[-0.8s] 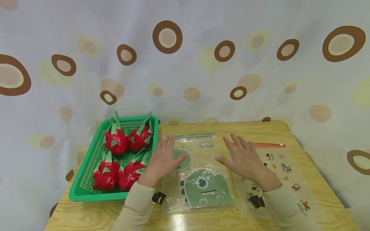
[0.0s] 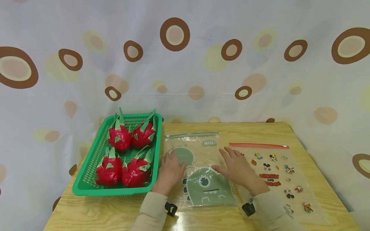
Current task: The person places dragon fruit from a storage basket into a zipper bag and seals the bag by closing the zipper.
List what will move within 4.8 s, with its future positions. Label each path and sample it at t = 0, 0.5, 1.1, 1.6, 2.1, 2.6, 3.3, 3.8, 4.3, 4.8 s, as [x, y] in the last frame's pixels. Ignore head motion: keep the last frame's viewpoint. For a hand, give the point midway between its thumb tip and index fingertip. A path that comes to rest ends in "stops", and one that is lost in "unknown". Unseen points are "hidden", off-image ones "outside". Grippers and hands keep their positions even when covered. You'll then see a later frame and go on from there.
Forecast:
clear zipper bag with green monster print: [198, 171] [198, 171] [199, 171] [202, 168] [205, 165] [209, 159] [212, 147] [218, 150] [221, 145] [217, 140]
left hand: [183, 155] [180, 160] [178, 157] [181, 152] [183, 147] [186, 142] [187, 138] [187, 134] [187, 129] [196, 124]
right hand: [220, 156] [221, 162] [223, 158] [225, 153] [231, 149] [239, 145] [247, 138] [246, 143] [246, 139] [236, 145]

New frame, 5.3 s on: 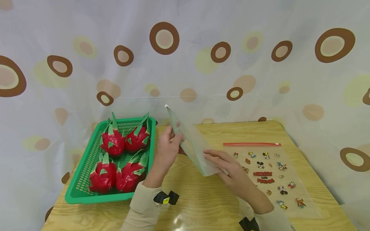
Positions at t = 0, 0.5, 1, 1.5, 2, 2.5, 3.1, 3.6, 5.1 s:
clear zipper bag with green monster print: [194, 144] [196, 154] [198, 164] [201, 166] [203, 163] [205, 157] [201, 159] stops
left hand: [186, 127] [189, 132] [197, 146] [199, 149] [189, 145] [179, 146] [174, 150] [166, 146] [147, 165]
right hand: [212, 159] [206, 161] [200, 151] [204, 155] [221, 151] [232, 139] [224, 147] [214, 147] [216, 147]

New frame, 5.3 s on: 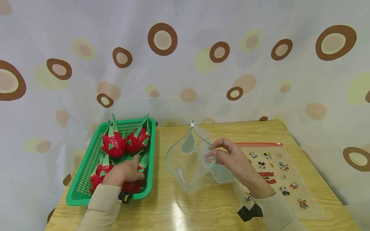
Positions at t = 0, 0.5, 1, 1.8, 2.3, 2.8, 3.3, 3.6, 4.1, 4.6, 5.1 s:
clear zipper bag with green monster print: [199, 161] [200, 161] [201, 161] [200, 161] [200, 160] [198, 161] [199, 166] [201, 175] [202, 177] [206, 176] [206, 170]
red dragon fruit with green leaves: [134, 182] [132, 180] [131, 170] [137, 156] [145, 152] [147, 152] [164, 157] [176, 159] [175, 161] [176, 168] [177, 167]
left hand: [146, 165] [144, 160] [137, 148] [138, 137] [143, 135] [150, 136] [165, 135] [178, 141] [184, 148] [189, 156] [187, 158]
right hand: [216, 148] [216, 148] [217, 148] [216, 146] [214, 145] [212, 145] [210, 146] stops

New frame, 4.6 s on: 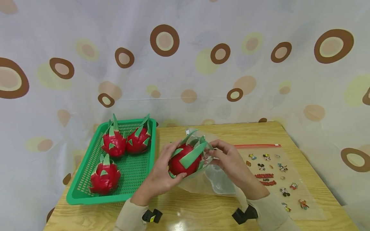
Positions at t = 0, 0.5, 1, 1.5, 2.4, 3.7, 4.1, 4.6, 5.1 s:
clear zipper bag with green monster print: [206, 175] [206, 169] [209, 176] [209, 176] [200, 173] [202, 160] [203, 154] [201, 154] [200, 154]
red dragon fruit with green leaves: [185, 160] [184, 162] [185, 163] [187, 163] [193, 171] [199, 175] [202, 169] [199, 172] [198, 170]
left hand: [189, 155] [188, 158] [187, 158] [187, 160] [172, 149] [175, 132] [177, 121] [179, 126] [175, 127]
right hand: [211, 148] [210, 148] [211, 147] [211, 148] [216, 144] [244, 123] [248, 118] [238, 125] [232, 126]

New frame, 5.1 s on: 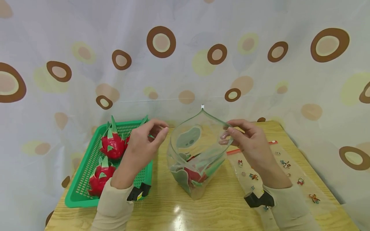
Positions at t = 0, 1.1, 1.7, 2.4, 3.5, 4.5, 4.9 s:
red dragon fruit with green leaves: [101, 180] [101, 180] [101, 180] [108, 183] [108, 184] [108, 176] [116, 164]
left hand: [173, 129] [121, 141] [113, 158] [116, 169] [117, 168] [114, 155] [119, 148]

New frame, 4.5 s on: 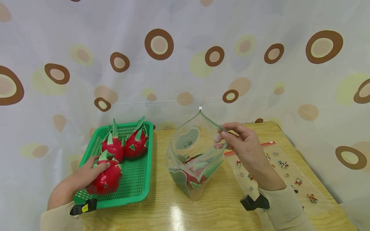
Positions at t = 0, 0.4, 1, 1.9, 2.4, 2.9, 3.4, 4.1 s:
clear zipper bag with green monster print: [196, 155] [196, 155] [196, 156] [195, 155] [195, 155] [197, 165] [201, 169] [201, 168]
red dragon fruit with green leaves: [106, 177] [114, 165] [124, 157] [141, 138] [157, 126] [177, 129] [192, 136] [192, 143]
left hand: [112, 157] [118, 150] [125, 143] [137, 124] [153, 117] [179, 122] [196, 132] [198, 140]
right hand: [224, 131] [224, 131] [223, 131] [220, 130] [217, 129] [215, 131] [216, 131] [219, 131]

